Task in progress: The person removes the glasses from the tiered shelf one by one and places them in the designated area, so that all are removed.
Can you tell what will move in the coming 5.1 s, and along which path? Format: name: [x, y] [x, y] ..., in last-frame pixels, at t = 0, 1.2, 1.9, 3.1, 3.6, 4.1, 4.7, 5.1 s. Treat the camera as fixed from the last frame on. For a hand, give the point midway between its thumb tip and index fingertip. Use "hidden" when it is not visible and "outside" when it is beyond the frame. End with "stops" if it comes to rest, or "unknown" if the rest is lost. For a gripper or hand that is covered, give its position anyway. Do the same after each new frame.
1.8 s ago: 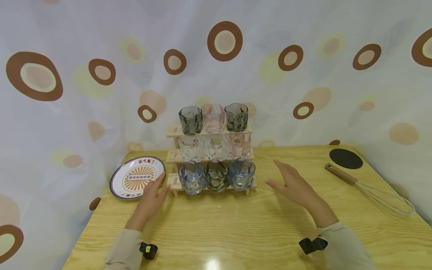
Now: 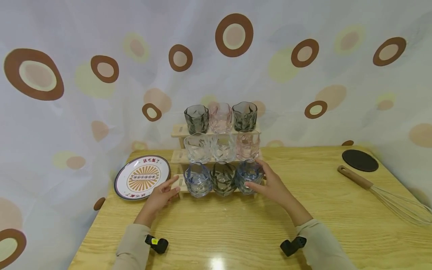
blue glass tumbler: [249, 178] [257, 178] [278, 171] [272, 150] stops
right hand: [254, 169] [260, 170] [282, 163] [276, 143] stops

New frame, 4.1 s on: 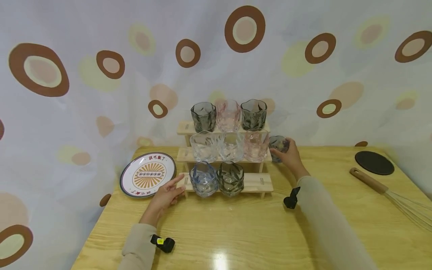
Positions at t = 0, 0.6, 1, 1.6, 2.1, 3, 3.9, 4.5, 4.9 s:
right hand: [281, 142] [282, 142] [282, 142] [287, 141] [294, 148] [277, 179] [244, 180] [236, 172] [235, 170]

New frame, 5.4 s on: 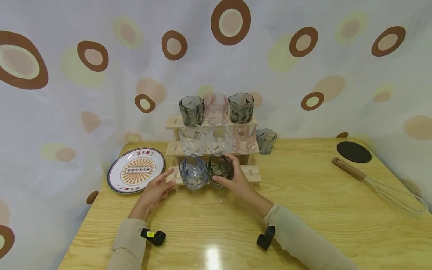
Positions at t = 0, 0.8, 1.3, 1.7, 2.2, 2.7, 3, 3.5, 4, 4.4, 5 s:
smoky dark glass tumbler: [220, 171] [220, 171] [223, 172] [234, 176] [262, 171] [287, 159] [297, 149] [295, 142] [288, 142] stops
right hand: [225, 164] [224, 164] [227, 166] [238, 170] [265, 165] [290, 152] [300, 142] [298, 135] [292, 136] stops

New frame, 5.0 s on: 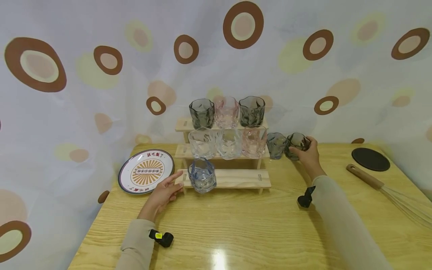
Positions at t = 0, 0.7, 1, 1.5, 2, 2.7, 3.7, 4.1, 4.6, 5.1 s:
right hand: [301, 140] [303, 140] [306, 138] [314, 135] [310, 143] [286, 167] [243, 181] [231, 178] [219, 172] [210, 170]

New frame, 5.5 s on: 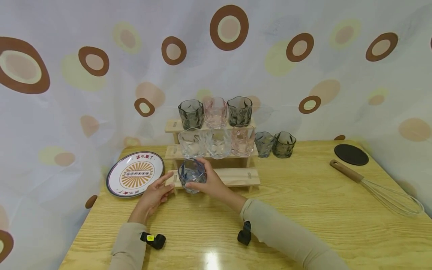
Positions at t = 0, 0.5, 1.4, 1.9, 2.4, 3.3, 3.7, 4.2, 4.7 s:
blue glass tumbler: [192, 175] [193, 177] [212, 181] [241, 178] [278, 172] [313, 152] [312, 146] [308, 147] [305, 145]
right hand: [197, 169] [198, 169] [215, 175] [244, 170] [280, 163] [316, 144] [315, 138] [311, 138] [307, 138]

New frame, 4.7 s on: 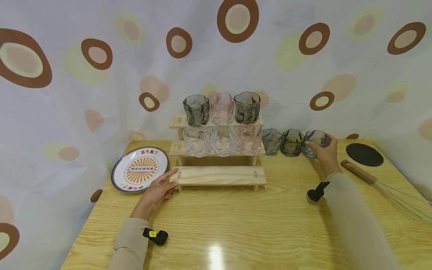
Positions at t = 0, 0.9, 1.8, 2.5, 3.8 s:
right hand: [317, 136] [320, 140] [330, 138] [318, 136] [265, 135]

